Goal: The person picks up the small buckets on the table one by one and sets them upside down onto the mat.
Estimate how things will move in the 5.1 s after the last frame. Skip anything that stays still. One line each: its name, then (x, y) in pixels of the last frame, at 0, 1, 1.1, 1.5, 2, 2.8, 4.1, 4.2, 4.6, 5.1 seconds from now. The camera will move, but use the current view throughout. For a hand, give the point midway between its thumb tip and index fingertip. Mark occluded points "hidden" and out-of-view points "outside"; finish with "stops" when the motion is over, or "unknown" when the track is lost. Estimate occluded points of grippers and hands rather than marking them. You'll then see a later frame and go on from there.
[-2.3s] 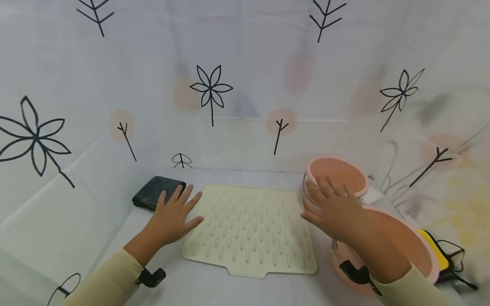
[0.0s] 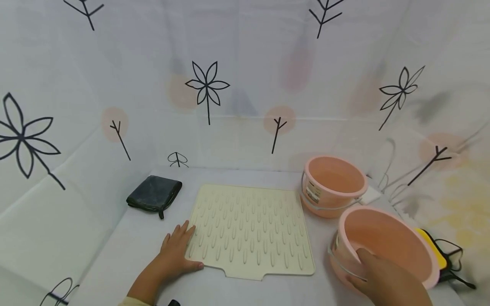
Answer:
small pink bucket: (381, 249) (368, 238) (363, 236) (343, 228) (319, 219) (291, 209) (266, 213) (267, 213) (261, 217) (257, 217)
right hand: (361, 276) (354, 266) (351, 265) (338, 259) (323, 252) (301, 237) (284, 230) (283, 231) (281, 236) (276, 236)

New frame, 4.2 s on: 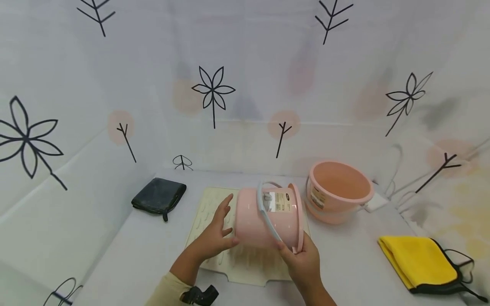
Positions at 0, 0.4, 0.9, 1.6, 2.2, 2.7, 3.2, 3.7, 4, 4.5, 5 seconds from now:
small pink bucket: (270, 218) (265, 221) (261, 222) (242, 209) (227, 204) (216, 198) (214, 197) (217, 206) stops
left hand: (244, 215) (246, 211) (243, 210) (224, 198) (213, 193) (204, 185) (207, 181) (221, 187) (229, 188) (236, 188) (239, 189)
right hand: (287, 236) (284, 241) (280, 241) (293, 247) (304, 260) (307, 263) (307, 265) unknown

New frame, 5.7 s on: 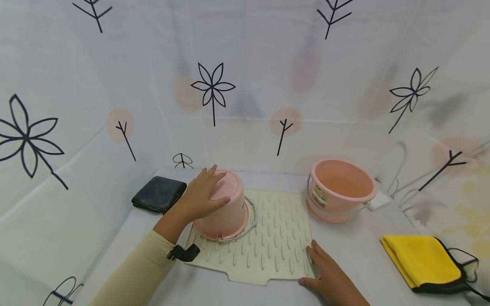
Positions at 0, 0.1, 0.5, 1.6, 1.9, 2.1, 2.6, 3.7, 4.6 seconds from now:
left hand: (234, 187) (224, 187) (202, 209) (209, 250) stops
right hand: (309, 267) (309, 266) (309, 266) (326, 246) (347, 226) (357, 216) (353, 208) (353, 208) (351, 213)

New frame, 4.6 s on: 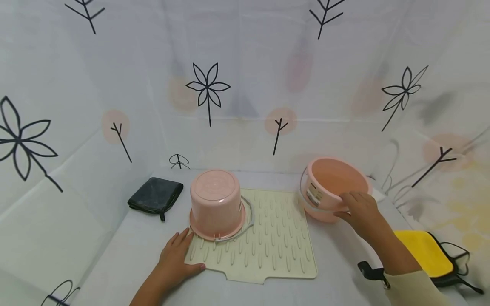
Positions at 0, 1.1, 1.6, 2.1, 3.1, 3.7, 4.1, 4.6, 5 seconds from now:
small pink bucket: (334, 190) (307, 196) (304, 201) (302, 205) (300, 211) (297, 212) (296, 211) (294, 207) (293, 199)
left hand: (206, 250) (206, 250) (205, 244) (214, 220) (279, 202) (275, 199) (274, 198) (272, 192) (273, 182)
right hand: (345, 210) (331, 216) (328, 228) (324, 230) (324, 234) (320, 231) (318, 231) (319, 237) (309, 258)

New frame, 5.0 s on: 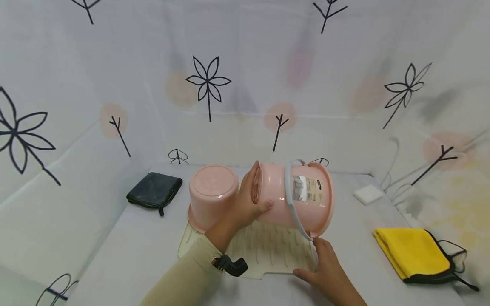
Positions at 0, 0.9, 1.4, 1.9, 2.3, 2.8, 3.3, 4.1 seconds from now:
small pink bucket: (293, 196) (283, 178) (276, 179) (280, 192) (277, 200) (277, 202) (281, 203) (281, 204)
left hand: (273, 179) (267, 160) (270, 160) (287, 173) (292, 183) (296, 184) (304, 189) (306, 192)

